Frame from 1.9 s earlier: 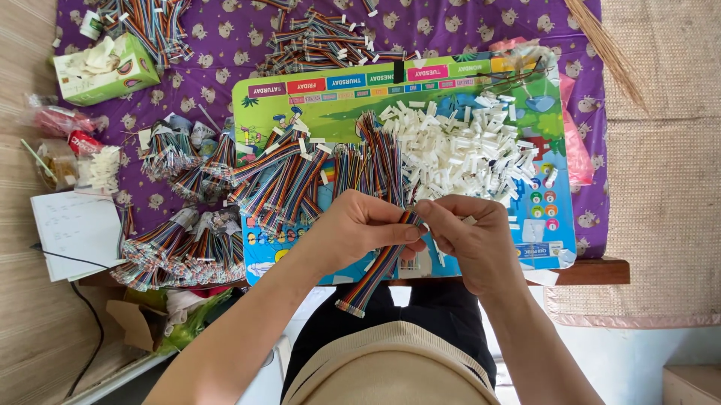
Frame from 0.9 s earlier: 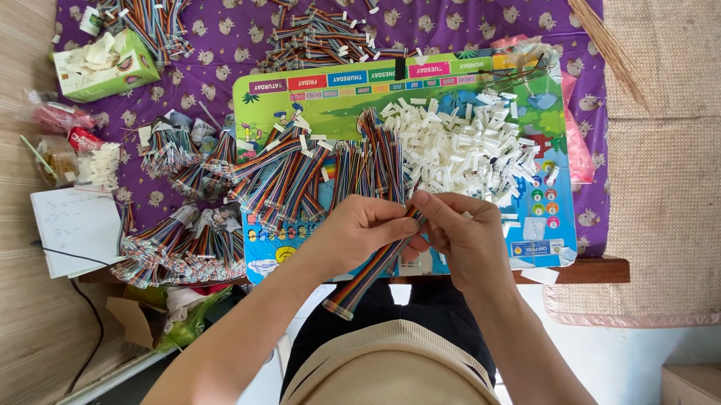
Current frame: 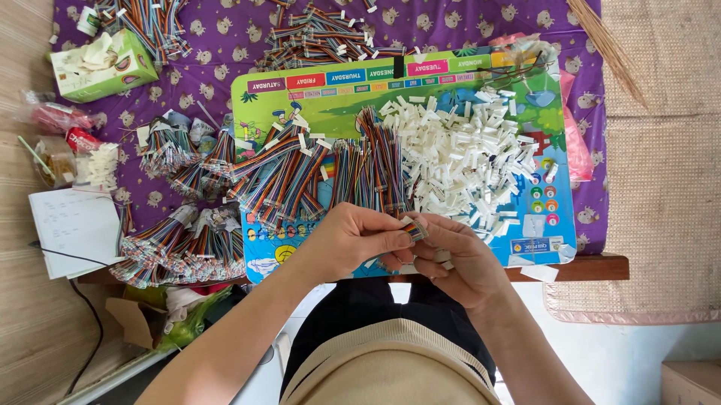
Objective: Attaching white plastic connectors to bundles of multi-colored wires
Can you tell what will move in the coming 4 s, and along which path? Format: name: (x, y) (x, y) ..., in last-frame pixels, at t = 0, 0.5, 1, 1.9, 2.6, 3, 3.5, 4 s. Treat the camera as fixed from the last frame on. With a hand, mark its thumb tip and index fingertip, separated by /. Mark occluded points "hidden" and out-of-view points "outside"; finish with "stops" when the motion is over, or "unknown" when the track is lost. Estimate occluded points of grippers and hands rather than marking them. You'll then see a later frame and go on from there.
multi-colored wire ribbon: (390, 246) (356, 250) (356, 249) (397, 235) (370, 240) (390, 241) (388, 242) (397, 227)
white plastic connector: (412, 223) (418, 233) (416, 238) (411, 237) (415, 232) (420, 232) (419, 233) (415, 226)
handful of white plastic connectors: (444, 258) (460, 259) (463, 263) (449, 241) hidden hidden hidden hidden
left hand: (407, 241)/(415, 240) (403, 248)/(406, 250) (397, 252)/(403, 253) (393, 245)/(398, 255) (394, 219)/(401, 232) (399, 218)/(405, 236) (404, 217)/(412, 233) (395, 229)/(394, 249)
right hand: (422, 225)/(404, 217) (433, 239)/(420, 225) (425, 246)/(415, 229) (413, 246)/(410, 236) (417, 239)/(413, 232) (421, 240)/(415, 231) (420, 240)/(415, 232) (415, 233)/(413, 227)

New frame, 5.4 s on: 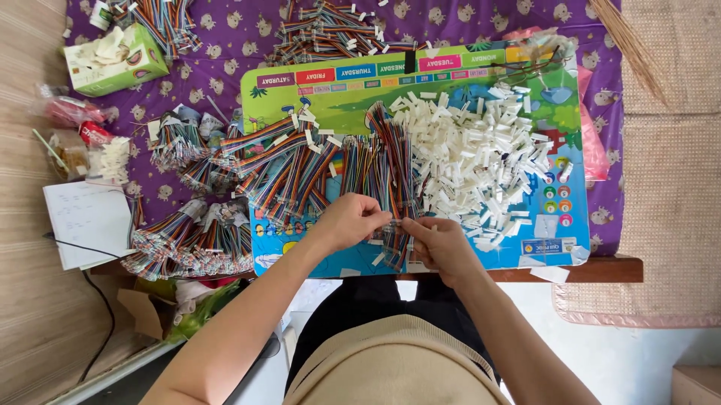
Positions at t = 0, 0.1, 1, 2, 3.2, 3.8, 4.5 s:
multi-colored wire ribbon: (399, 191) (399, 190) (403, 171) (408, 251) (402, 257) (393, 260) (401, 233)
handful of white plastic connectors: hidden hidden (454, 240) (471, 221) (478, 223) (472, 228) (459, 246)
left hand: (393, 215)/(378, 233) (388, 214)/(372, 231) (420, 204)/(410, 220) (440, 207)/(443, 215) (440, 223)/(441, 243) (429, 233)/(430, 244) (418, 229)/(424, 231)
right hand: (407, 221)/(405, 230) (407, 217)/(405, 225) (423, 234)/(411, 235) (444, 196)/(436, 201) (434, 202)/(428, 201) (417, 205)/(413, 205) (454, 221)/(430, 192)

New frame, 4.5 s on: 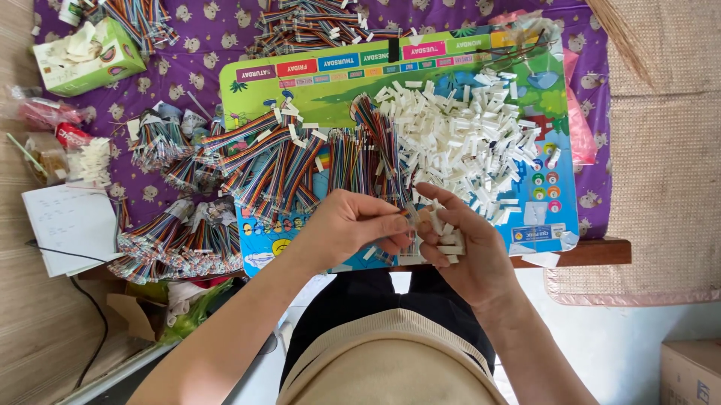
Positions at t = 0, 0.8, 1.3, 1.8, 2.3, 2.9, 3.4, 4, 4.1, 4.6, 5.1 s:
multi-colored wire ribbon: (389, 231) (386, 250) (351, 253) (349, 246) (402, 235) (399, 228) (385, 224) (377, 228) (359, 212) (285, 158) (285, 158)
multi-colored wire ribbon: hidden hidden hidden hidden hidden hidden hidden hidden hidden (392, 144) (432, 154)
white plastic connector: (425, 216) (423, 229) (425, 239) (421, 235) (414, 236) (412, 230) (405, 224) (393, 229) (380, 206) (321, 123) (321, 123)
handful of white plastic connectors: (448, 241) (457, 263) (465, 264) (459, 251) (453, 239) (449, 237) hidden hidden hidden hidden hidden
left hand: (405, 226)/(412, 228) (416, 239)/(423, 239) (413, 252)/(412, 255) (406, 249)/(409, 250) (404, 243)/(405, 253) (404, 234)/(405, 255) (391, 229)/(384, 246) (386, 233)/(378, 245) (369, 212)/(365, 226) (380, 175)/(385, 177) (433, 212)/(435, 199)
right hand: (442, 216)/(418, 187) (428, 239)/(417, 224) (435, 246)/(422, 234) (429, 246)/(419, 229) (415, 244)/(414, 235) (411, 238)/(409, 229) (404, 232)/(404, 226) (395, 236)/(394, 230) (396, 219)/(395, 221) (418, 172)/(407, 178) (436, 219)/(428, 231)

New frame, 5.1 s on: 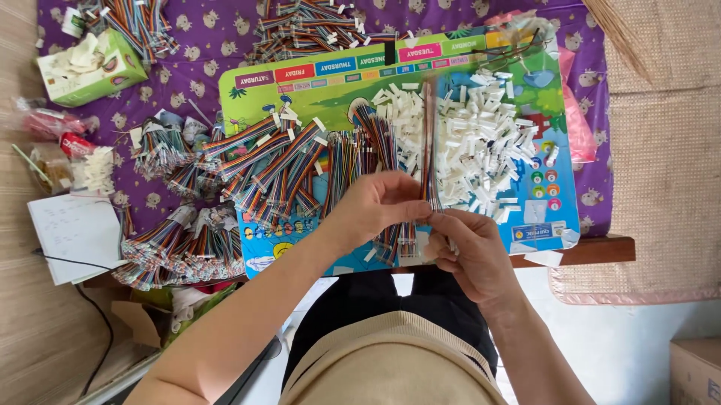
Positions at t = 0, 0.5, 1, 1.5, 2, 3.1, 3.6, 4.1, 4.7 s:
multi-colored wire ribbon: (428, 152) (399, 183) (420, 170) (398, 196) (398, 261) (393, 274) (381, 273) (368, 255) (348, 255)
white plastic connector: hidden hidden hidden hidden hidden hidden hidden (439, 225) (426, 240)
handful of white plastic connectors: hidden hidden hidden hidden hidden (465, 266) (460, 256) (455, 247) (466, 265)
left hand: (430, 210)/(432, 197) (409, 165)/(424, 166) (442, 216)/(452, 213) (390, 150)/(404, 152) (438, 236)/(443, 230) (439, 244)/(442, 243) (435, 245)/(436, 246) (422, 226)/(425, 231) (412, 255)/(411, 258)
right hand: (433, 217)/(426, 229) (419, 248)/(420, 263) (426, 245)/(424, 258) (424, 259)/(426, 276) (445, 203)/(430, 215) (448, 207)/(445, 235) (436, 210)/(425, 231) (453, 224)/(428, 190) (439, 248)/(425, 228)

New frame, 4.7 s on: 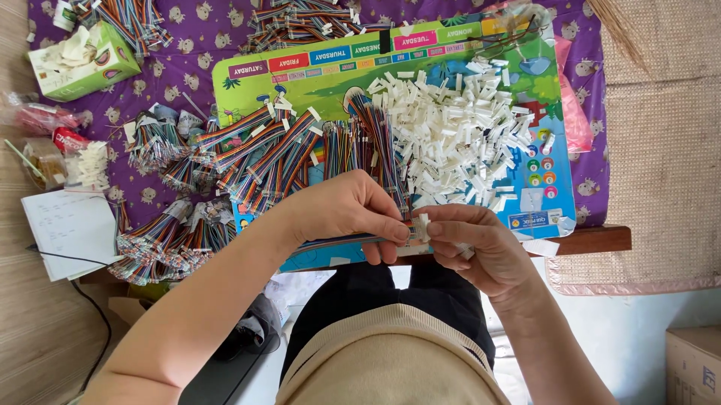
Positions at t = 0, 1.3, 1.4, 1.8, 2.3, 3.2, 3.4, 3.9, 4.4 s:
multi-colored wire ribbon: (344, 240) (343, 238) (343, 239) (346, 242) (346, 241) (396, 237) (405, 219) (396, 217) (355, 245)
white plastic connector: (422, 226) (421, 231) (421, 231) (424, 236) (418, 233) (408, 235) (420, 219) (417, 217) (421, 224)
handful of white plastic connectors: (463, 250) (462, 254) (462, 255) (465, 258) (457, 234) (445, 239) (453, 225) stops
left hand: (407, 238)/(407, 242) (402, 242)/(408, 247) (403, 242)/(408, 247) (405, 247)/(411, 251) (401, 244)/(409, 249) (392, 238)/(396, 257) (409, 225)/(410, 244) (408, 228)/(401, 251) (401, 212)/(404, 230)
right hand: (435, 234)/(421, 213) (429, 238)/(418, 219) (429, 239)/(417, 220) (432, 246)/(419, 225) (425, 242)/(415, 223) (406, 238)/(403, 229) (418, 231)/(416, 219) (415, 228)/(414, 214) (423, 231)/(417, 219)

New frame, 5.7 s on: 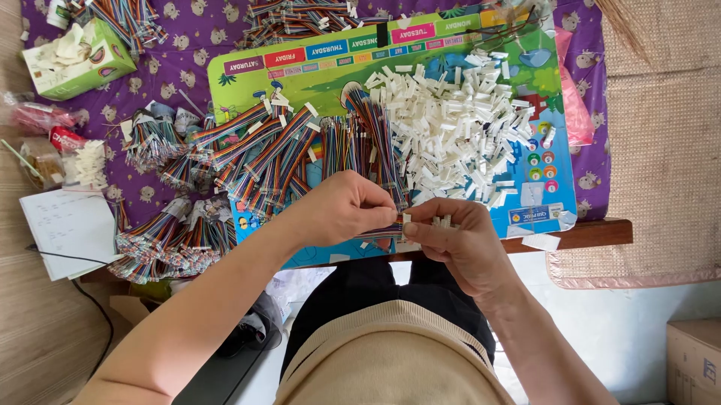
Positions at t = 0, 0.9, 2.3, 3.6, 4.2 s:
multi-colored wire ribbon: (381, 232) (249, 142) stops
multi-colored wire ribbon: hidden hidden (392, 171) (372, 158) (386, 237)
white plastic connector: (406, 223) (289, 111) stops
left hand: (387, 211)/(391, 237) (413, 191)/(438, 203) (404, 177)/(368, 191) (354, 109)/(368, 106) (423, 211)/(426, 207)
right hand: (406, 232)/(404, 222) (472, 172)/(450, 179) (407, 185)/(395, 197) (410, 219)/(409, 226) (436, 160)/(421, 189)

